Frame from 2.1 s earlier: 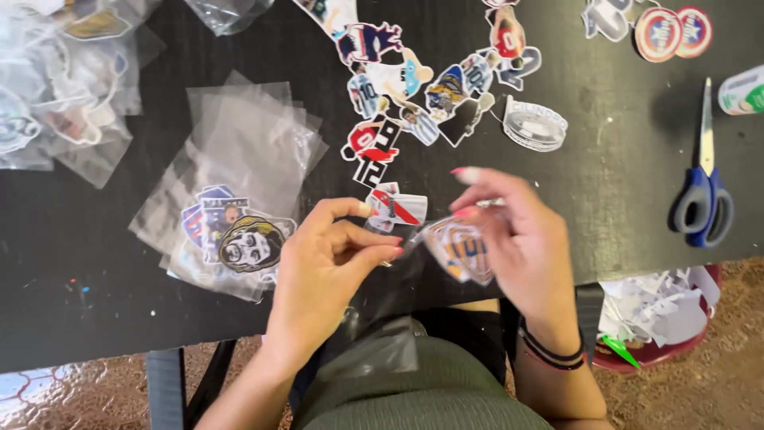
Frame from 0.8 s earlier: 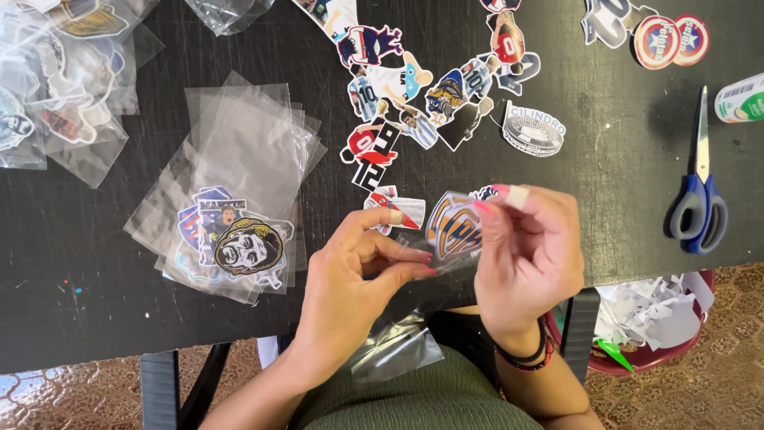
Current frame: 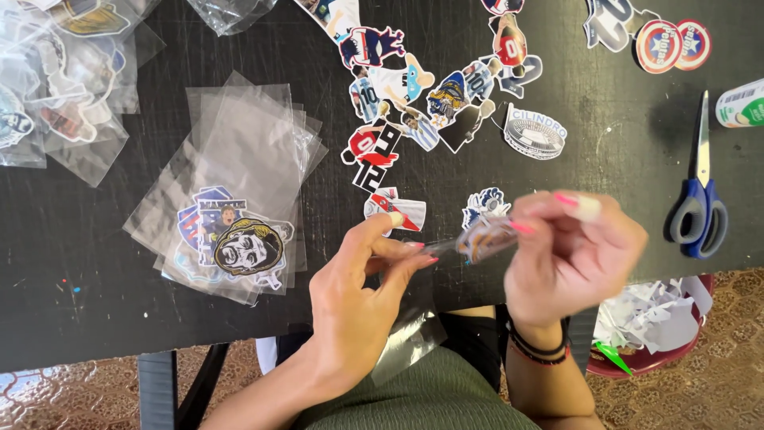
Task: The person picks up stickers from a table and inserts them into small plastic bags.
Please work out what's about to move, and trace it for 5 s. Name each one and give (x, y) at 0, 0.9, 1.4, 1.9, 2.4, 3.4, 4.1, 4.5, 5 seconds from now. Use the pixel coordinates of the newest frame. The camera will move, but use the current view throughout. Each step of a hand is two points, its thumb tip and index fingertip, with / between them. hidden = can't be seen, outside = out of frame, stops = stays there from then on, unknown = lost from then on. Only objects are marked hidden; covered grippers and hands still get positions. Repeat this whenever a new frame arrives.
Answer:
orange striped shield sticker: (487, 239) (454, 246) (402, 254) (411, 266) (398, 276) (376, 295) hidden hidden (227, 253)
small clear plastic bag: (408, 311) (410, 305) (399, 302) (412, 295) (421, 290) (400, 269) (250, 187) (254, 197) (245, 197)
pack of clear plastic bags: (229, 11) (229, 11) (229, 11) (229, 11) (229, 11) (229, 11) (229, 11) outside outside
left hand: (419, 258)/(398, 222) (443, 269)/(418, 214) (412, 239)/(394, 212) (398, 246)/(395, 216) (388, 255)/(378, 201) (373, 283)/(369, 255) (257, 219)/(256, 190) (313, 219)/(302, 171) (186, 62)/(159, 48)
right hand: (535, 215)/(576, 210) (491, 228)/(510, 225) (424, 257)/(448, 216) (425, 248)/(450, 188) (410, 286)/(425, 200) (420, 275)/(439, 221) (356, 102)/(345, 91) outside (306, 20)/outside

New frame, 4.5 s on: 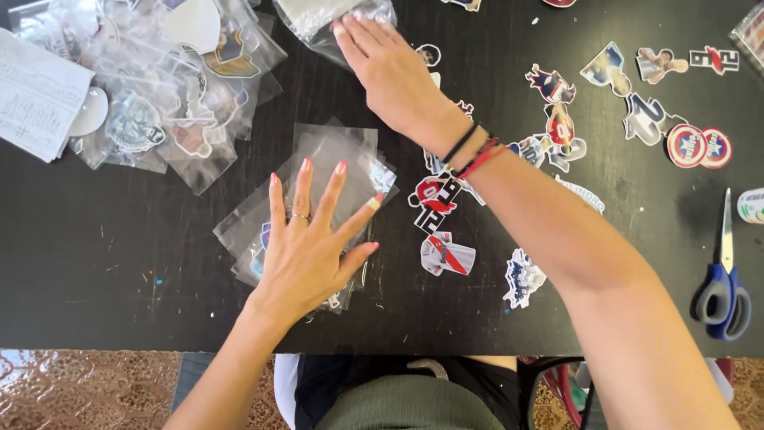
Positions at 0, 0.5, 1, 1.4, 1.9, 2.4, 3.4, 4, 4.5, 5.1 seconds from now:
pack of clear plastic bags: (328, 18) (334, 8) outside outside outside (343, 0) (336, 22) stops
small clear plastic bag: hidden hidden hidden hidden hidden hidden (333, 227) (326, 175) (333, 163) (333, 163)
small clear plastic bag: hidden hidden hidden hidden hidden (460, 135) (434, 190) (489, 170) (495, 195) (495, 164)
left hand: (378, 243)/(376, 201) (320, 104)/(303, 92) outside (290, 13)/outside (302, 8)/outside (296, 39)/outside (330, 238)/(288, 181) (414, 208)/(373, 114) (454, 229)/(446, 147) (403, 163)/(386, 140)
right hand: (376, 63)/(336, 27) (390, 81)/(367, 59) (367, 62)/(347, 13) (322, 19)/outside (306, 6)/(306, 20) (521, 169)/(508, 141) (482, 168)/(478, 176) (564, 167)/(563, 164) (576, 208)/(565, 201) (605, 151)/(620, 132)

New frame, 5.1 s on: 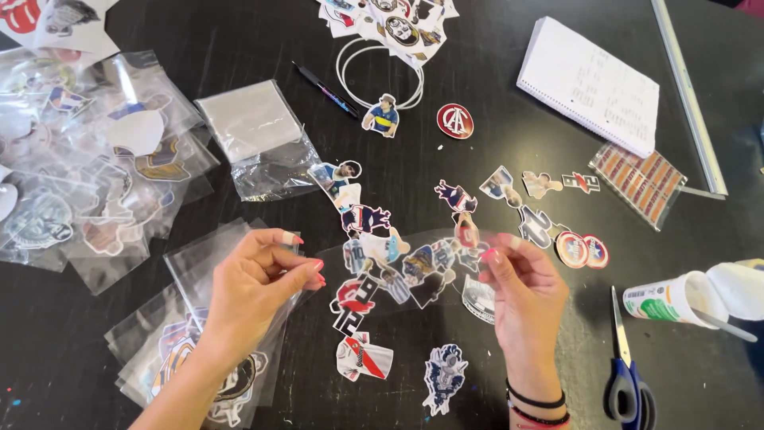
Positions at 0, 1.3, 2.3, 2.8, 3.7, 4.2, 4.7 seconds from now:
small clear plastic bag: (400, 269) (382, 298) (383, 294) (384, 290) outside (353, 429) outside
left hand: (313, 267)/(299, 244) (317, 266)/(300, 252) (309, 267)/(292, 254) (305, 266)/(280, 255) (342, 416)/(346, 366) (346, 401)/(329, 372) outside/(337, 426)
right hand: (493, 259)/(503, 243) (467, 256)/(480, 245) (464, 262)/(479, 244) (473, 258)/(486, 231) (369, 400)/(369, 374) (382, 401)/(382, 365) outside/(364, 410)

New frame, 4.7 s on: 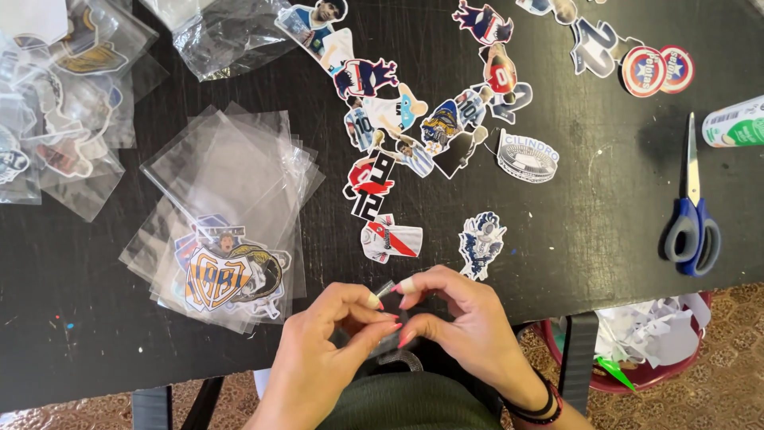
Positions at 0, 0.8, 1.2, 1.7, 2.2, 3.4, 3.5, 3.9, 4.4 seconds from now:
small clear plastic bag: (392, 334) (385, 340) (382, 326) (385, 320) (385, 319) (393, 314) (393, 315) (394, 315) (403, 315)
bearded footballer portrait sticker: (310, 20) (310, 20) (310, 20) outside hidden hidden hidden (557, 107) (557, 107)
blue and gold sticker: (439, 124) (439, 124) (439, 124) (439, 124) (439, 124) (472, 101) (496, 84) (525, 71) (465, 66)
left hand: (389, 327)/(377, 309) (381, 318)/(364, 297) (370, 286)/(349, 265) (367, 282)/(354, 263) (367, 282)/(356, 266) (372, 278)/(363, 261) (372, 279)/(363, 262) (376, 278)/(366, 261) (378, 287)/(367, 269)
right hand: (396, 332)/(401, 293) (402, 304)/(406, 293) (353, 57)/outside (318, 1)/outside unknown

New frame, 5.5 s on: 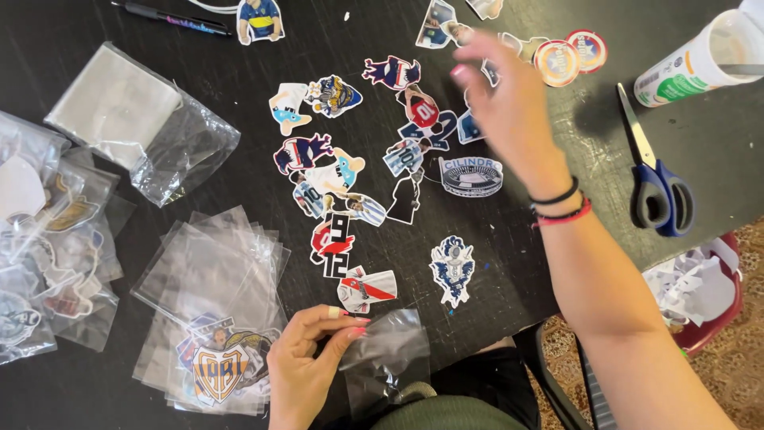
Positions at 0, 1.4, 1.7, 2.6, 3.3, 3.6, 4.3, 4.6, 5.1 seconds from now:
small clear plastic bag: (388, 361) (386, 366) (387, 365) (388, 364) (384, 354) (375, 374) (373, 371) (387, 372) (382, 373)
bearded footballer portrait sticker: (470, 127) (470, 127) (470, 127) (483, 124) (453, 157) (362, 340) (361, 363) (334, 357) (349, 363)
footballer portrait sticker: (443, 26) (495, 58) (497, 66) (487, 111) (463, 142) (385, 309) (380, 337) (352, 333) (366, 341)
left hand: (355, 330)/(340, 316) (359, 335)/(346, 320) (360, 335)/(349, 321) (362, 336)/(348, 325) (348, 321)/(338, 302) (367, 332)/(343, 307) (378, 340)/(355, 311) (382, 346)/(358, 305) (386, 340)/(350, 305)
right hand: (454, 76)/(458, 50) (497, 114)/(454, 115) (483, 114)/(501, 54) (487, 152)/(465, 60) (478, 131)/(475, 125) (408, 294)/(398, 264) (396, 341)/(378, 322) (362, 346)/(340, 321) (386, 327)/(364, 311)

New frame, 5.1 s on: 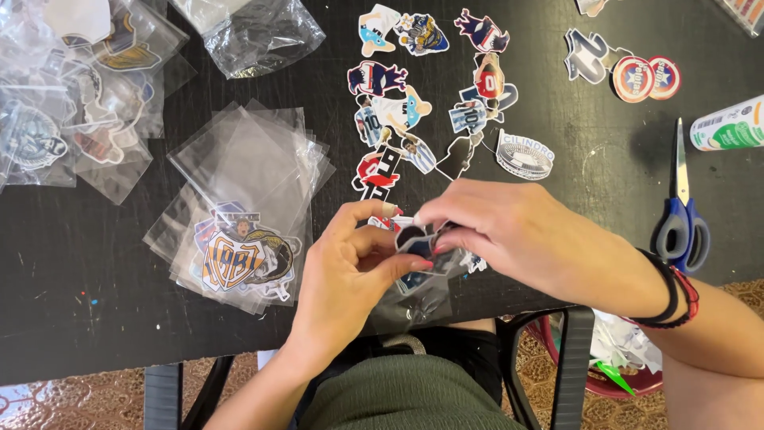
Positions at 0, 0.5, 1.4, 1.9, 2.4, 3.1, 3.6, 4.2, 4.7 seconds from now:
small clear plastic bag: (413, 293) (411, 310) (393, 301) (413, 277) (420, 249) (289, 259) (234, 214) (235, 219) (242, 216)
bearded footballer portrait sticker: (418, 253) (417, 279) (384, 307) (400, 271) (394, 261) (219, 302) (178, 257) (195, 252) (208, 247)
footballer portrait sticker: (418, 252) (417, 278) (384, 307) (400, 271) (395, 261) (219, 302) (178, 257) (195, 252) (208, 247)
left hand: (426, 264)/(399, 224) (414, 266)/(392, 211) (403, 247)/(366, 207) (410, 271)/(392, 234) (395, 273)/(371, 216) (214, 287)/(181, 257) (281, 242)/(243, 192) (277, 247)/(242, 219) (408, 157)/(411, 116)
right hand: (437, 248)/(421, 227) (416, 251)/(404, 241) (416, 304)/(386, 204) (429, 285)/(426, 168) (446, 226)/(439, 199) (357, 226)/(354, 173) (294, 170)/(267, 123) (527, 72)/(540, 37) (505, 111)/(521, 53)

